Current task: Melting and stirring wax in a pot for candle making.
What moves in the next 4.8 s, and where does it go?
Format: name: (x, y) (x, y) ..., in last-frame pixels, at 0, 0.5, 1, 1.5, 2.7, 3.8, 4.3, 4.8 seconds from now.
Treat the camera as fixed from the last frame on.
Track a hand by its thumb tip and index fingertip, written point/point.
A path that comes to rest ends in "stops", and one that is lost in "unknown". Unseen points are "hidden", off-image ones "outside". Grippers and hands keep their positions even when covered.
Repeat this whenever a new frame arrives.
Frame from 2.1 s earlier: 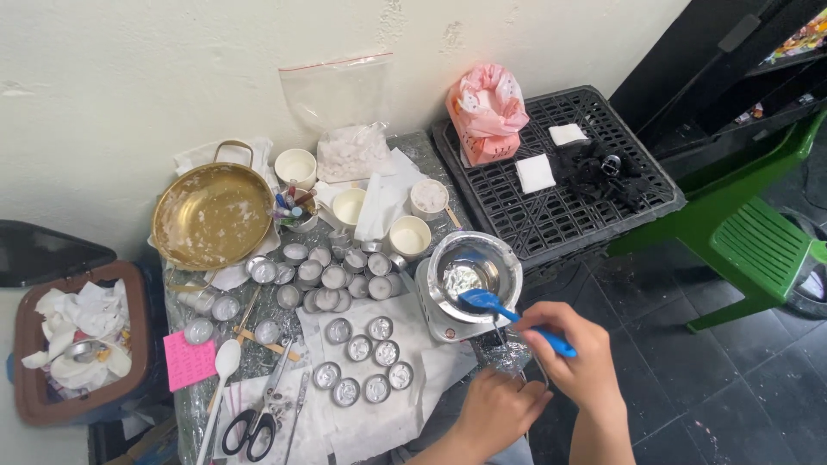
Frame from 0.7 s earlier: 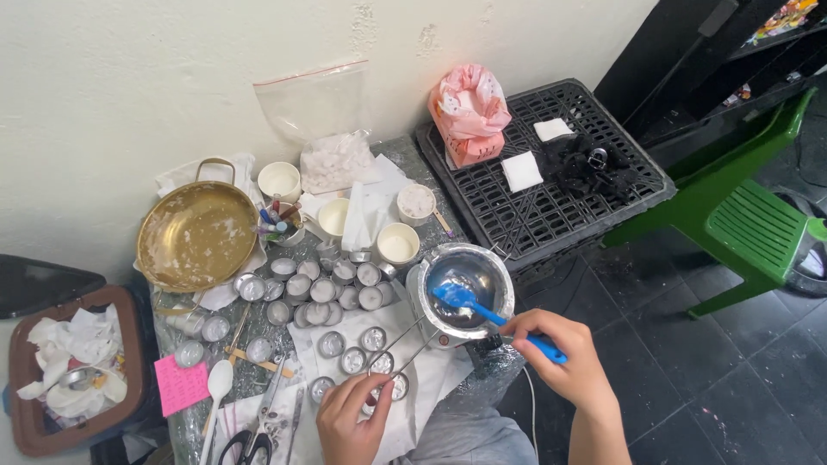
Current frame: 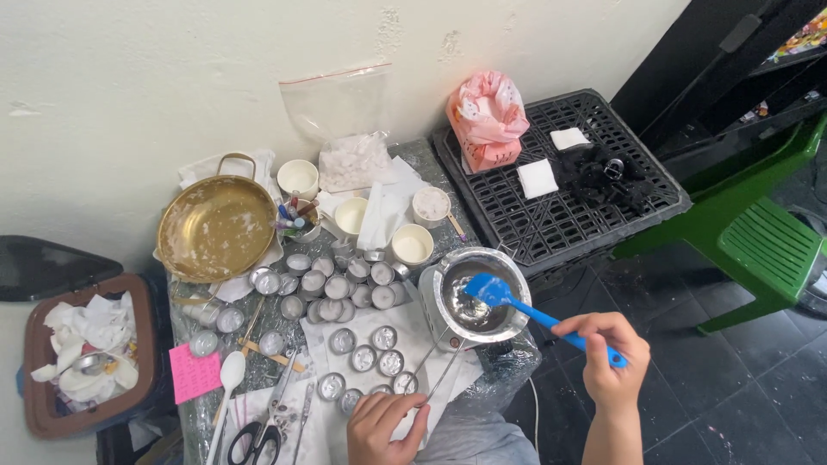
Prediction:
blue silicone spatula: (534, 314) (551, 319) (564, 318) (573, 318) (539, 314) (546, 316) (551, 318) (543, 323)
left hand: (422, 408)/(419, 397) (403, 393)/(403, 382) (420, 392)/(411, 390) (468, 444)/(464, 425) (438, 427)/(440, 416) (353, 408)/(340, 389) (367, 410)/(356, 391) (388, 416)/(382, 398)
right hand: (590, 327)/(581, 330) (615, 342)/(603, 352) (642, 350)/(624, 361) (642, 367)/(618, 360) (593, 335)/(579, 349) (618, 352)/(599, 358) (622, 349)/(597, 358) (603, 374)/(583, 367)

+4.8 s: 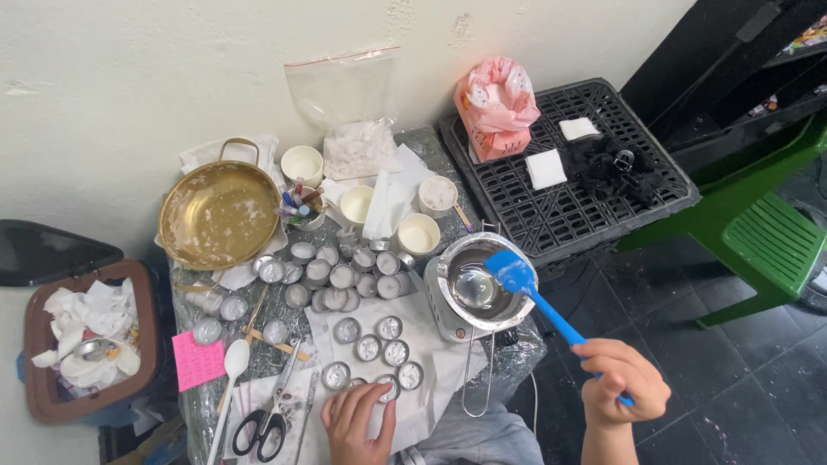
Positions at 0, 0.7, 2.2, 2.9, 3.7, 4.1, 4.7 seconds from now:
blue silicone spatula: (550, 314) (559, 322) (546, 322) (536, 311) (526, 316) (515, 313) (531, 312)
left hand: (391, 404)/(385, 386) (492, 447)/(495, 402) (539, 433)/(544, 394) (569, 407)/(567, 377) (566, 396)/(569, 382) (558, 401)/(561, 386) (567, 407)/(566, 387)
right hand: (612, 366)/(589, 359) (635, 375)/(600, 361) (568, 336)/(579, 329) (545, 341)/(551, 336) (522, 363)/(530, 351) (514, 363)/(516, 348) (536, 356)/(541, 341)

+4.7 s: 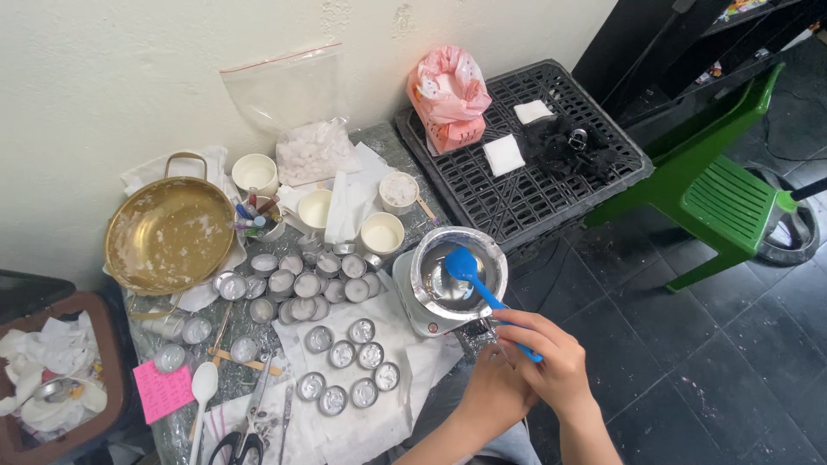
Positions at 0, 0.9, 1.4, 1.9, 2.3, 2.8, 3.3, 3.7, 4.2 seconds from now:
blue silicone spatula: (491, 300) (494, 296) (500, 295) (514, 296) (496, 292) (503, 288) (512, 284) stops
left hand: (539, 388)/(536, 368) (545, 390)/(530, 371) (542, 390)/(530, 374) (536, 390)/(524, 374) (494, 389)/(493, 389) (462, 386)/(467, 387) (447, 378)/(451, 390) (445, 379)/(443, 403) (438, 381)/(434, 408)
right hand: (501, 342)/(502, 327) (513, 337)/(511, 325) (521, 330)/(521, 321) (535, 313)/(540, 297) (516, 318)/(520, 305) (527, 316)/(530, 309) (538, 310)/(544, 303) (534, 306)/(539, 298) (542, 308)/(541, 302)

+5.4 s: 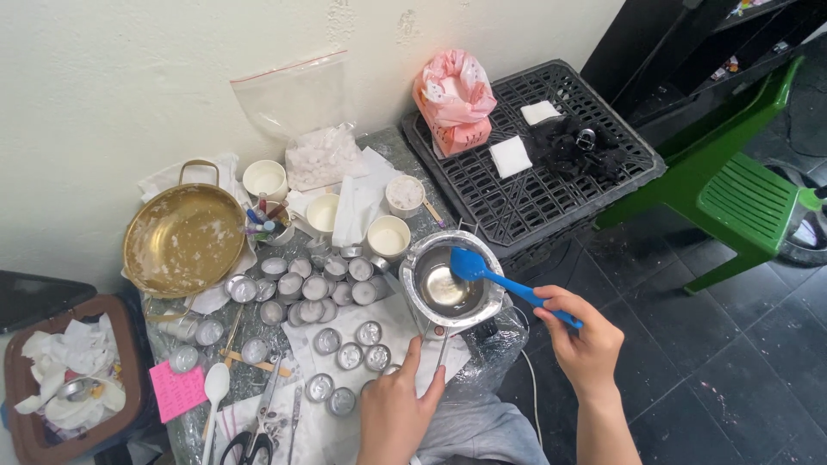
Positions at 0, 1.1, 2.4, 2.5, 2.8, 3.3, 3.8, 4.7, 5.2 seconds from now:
blue silicone spatula: (512, 285) (506, 273) (495, 270) (492, 273) (482, 278) (495, 254) (456, 268) (505, 265) (460, 272)
right hand: (541, 307)/(548, 301) (528, 294)/(535, 284) (515, 293)/(516, 284) (510, 299)/(508, 290) (510, 312)/(492, 302) (515, 269)/(508, 260) (470, 298)/(447, 291) (533, 279)/(541, 271) (483, 295)/(473, 293)

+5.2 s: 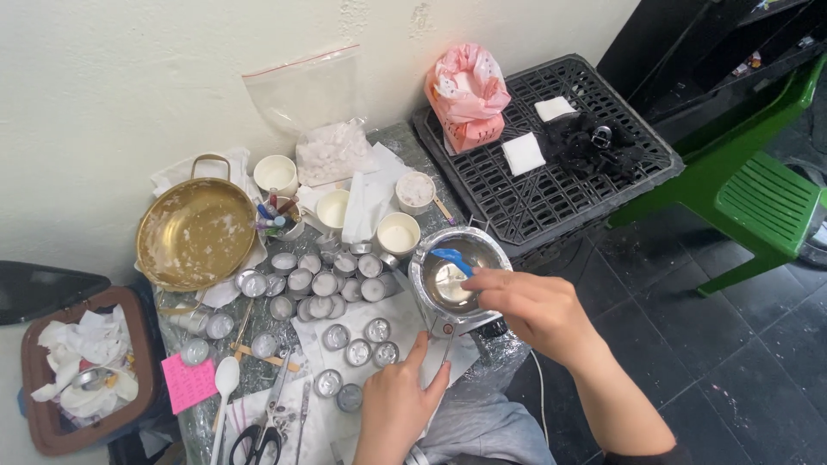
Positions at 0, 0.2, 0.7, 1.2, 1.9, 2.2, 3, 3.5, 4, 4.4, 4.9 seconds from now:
blue silicone spatula: (470, 274) (482, 283) (517, 292) (515, 298) (513, 300) (513, 297) (518, 277) (524, 297) (513, 297) (522, 288) (518, 299)
left hand: (446, 367)/(425, 331) (446, 365)/(424, 330) (448, 368)/(425, 334) (497, 404)/(470, 350) (496, 337)/(500, 363) (497, 333)/(502, 364) (495, 336)/(500, 365) (495, 336)/(496, 367) stops
right hand: (494, 298)/(484, 296) (503, 310)/(499, 303) (540, 299)/(558, 291) (537, 308)/(563, 306) (519, 315)/(552, 316) (520, 312)/(554, 314) (533, 291)/(557, 287) (538, 293)/(568, 280) (518, 308)/(549, 302) (541, 294)/(570, 292) (532, 306)/(564, 307)

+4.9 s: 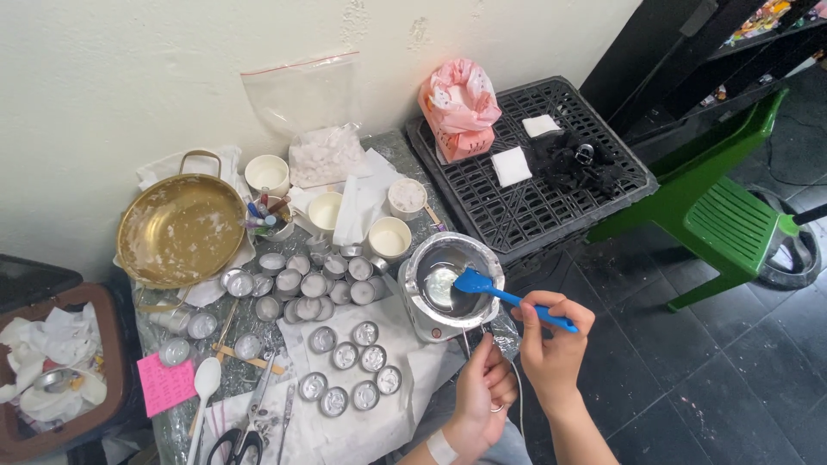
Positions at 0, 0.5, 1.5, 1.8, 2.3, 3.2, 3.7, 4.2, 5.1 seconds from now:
blue silicone spatula: (512, 300) (511, 286) (485, 269) (520, 275) (499, 266) (494, 265) (515, 278) (505, 284) (503, 285)
left hand: (485, 337)/(486, 368) (485, 336)/(486, 367) (485, 336)/(486, 367) (485, 336)/(484, 368) (480, 336)/(477, 366) (469, 337)/(466, 366) (469, 336)/(469, 362) (453, 337)/(475, 351) (445, 348)/(472, 359)
right hand: (525, 306)/(556, 308) (528, 286)/(554, 281) (506, 274)/(503, 251) (531, 283)/(530, 267) (507, 284)/(493, 266) (500, 275)/(496, 263) (547, 271)/(543, 267) (518, 309)/(536, 279) (484, 333)/(508, 316)

